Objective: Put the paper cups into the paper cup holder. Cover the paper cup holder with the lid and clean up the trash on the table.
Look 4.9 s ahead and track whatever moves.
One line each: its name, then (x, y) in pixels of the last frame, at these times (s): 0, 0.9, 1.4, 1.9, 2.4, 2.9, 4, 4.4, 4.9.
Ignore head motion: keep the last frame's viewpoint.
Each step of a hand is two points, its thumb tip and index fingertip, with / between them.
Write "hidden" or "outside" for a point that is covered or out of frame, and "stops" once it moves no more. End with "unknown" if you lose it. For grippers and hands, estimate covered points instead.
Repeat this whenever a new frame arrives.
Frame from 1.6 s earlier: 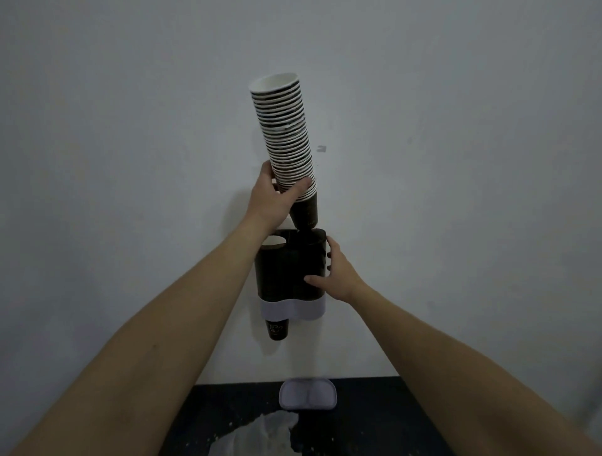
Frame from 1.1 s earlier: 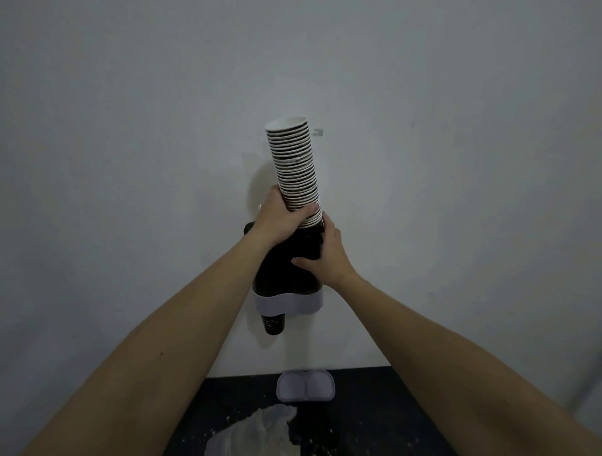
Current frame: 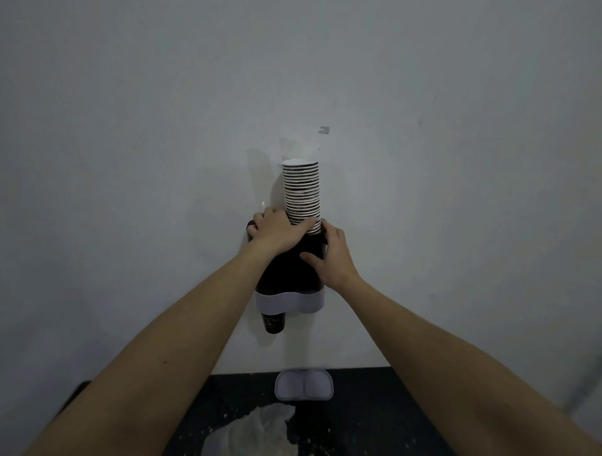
stack of paper cups: (303, 214) (310, 264) (310, 267) (309, 273) (307, 274) (307, 274) (307, 271) (305, 271) (301, 276)
left hand: (315, 217)/(290, 213) (309, 244)/(308, 235) (310, 248)/(310, 234) (309, 245)/(310, 244) (298, 219)/(299, 211) (232, 272)/(235, 260) (283, 325)/(271, 309) (284, 325)/(271, 309) (271, 354)/(264, 344)
right hand: (302, 255)/(317, 222) (304, 269)/(320, 231) (303, 268)/(322, 230) (303, 268)/(322, 230) (301, 277)/(322, 243) (301, 323)/(329, 291) (299, 324)/(309, 311) (297, 324)/(309, 311) (315, 348)/(327, 332)

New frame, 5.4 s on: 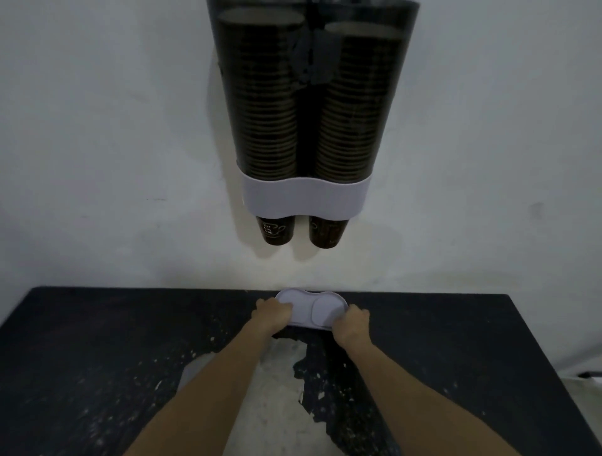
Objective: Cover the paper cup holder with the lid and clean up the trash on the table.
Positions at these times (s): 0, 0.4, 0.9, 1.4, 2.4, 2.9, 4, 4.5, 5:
lavender cup holder lid: (311, 308) (299, 297) (272, 215) outside outside outside outside stops
clear plastic wrapper: (275, 355) (275, 355) (275, 355) (275, 355) (275, 355) (275, 355) (275, 355) (246, 368) (238, 320)
left hand: (288, 300)/(270, 300) (252, 279)/(253, 294) (194, 213)/(195, 199) outside outside outside (174, 215)/(161, 199) (239, 361)/(223, 366) (235, 316)/(255, 317)
right hand: (346, 312)/(343, 309) (351, 305)/(346, 299) (317, 264)/(354, 197) (391, 6)/outside outside outside/(359, 18) (227, 287)/(247, 253) (259, 367)/(282, 327) (228, 341)/(248, 297)

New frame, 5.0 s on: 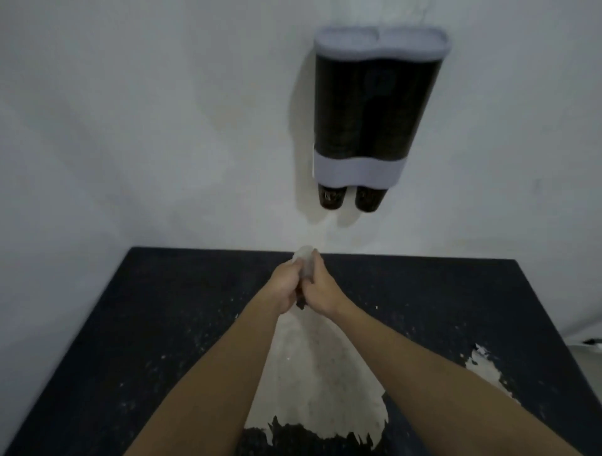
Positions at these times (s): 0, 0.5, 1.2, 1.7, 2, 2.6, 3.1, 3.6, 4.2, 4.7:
clear plastic wrapper: (304, 263) (296, 210) (285, 212) (284, 293) (294, 346) outside outside outside outside outside
left hand: (301, 260)/(313, 264) (293, 202)/(298, 209) (285, 200)/(298, 202) (277, 266)/(271, 268) (287, 305)/(291, 312) outside outside outside outside outside
right hand: (299, 276)/(309, 248) (284, 228)/(291, 179) (292, 204)/(283, 198) (282, 291)/(293, 234) (293, 310)/(291, 281) outside outside outside outside outside

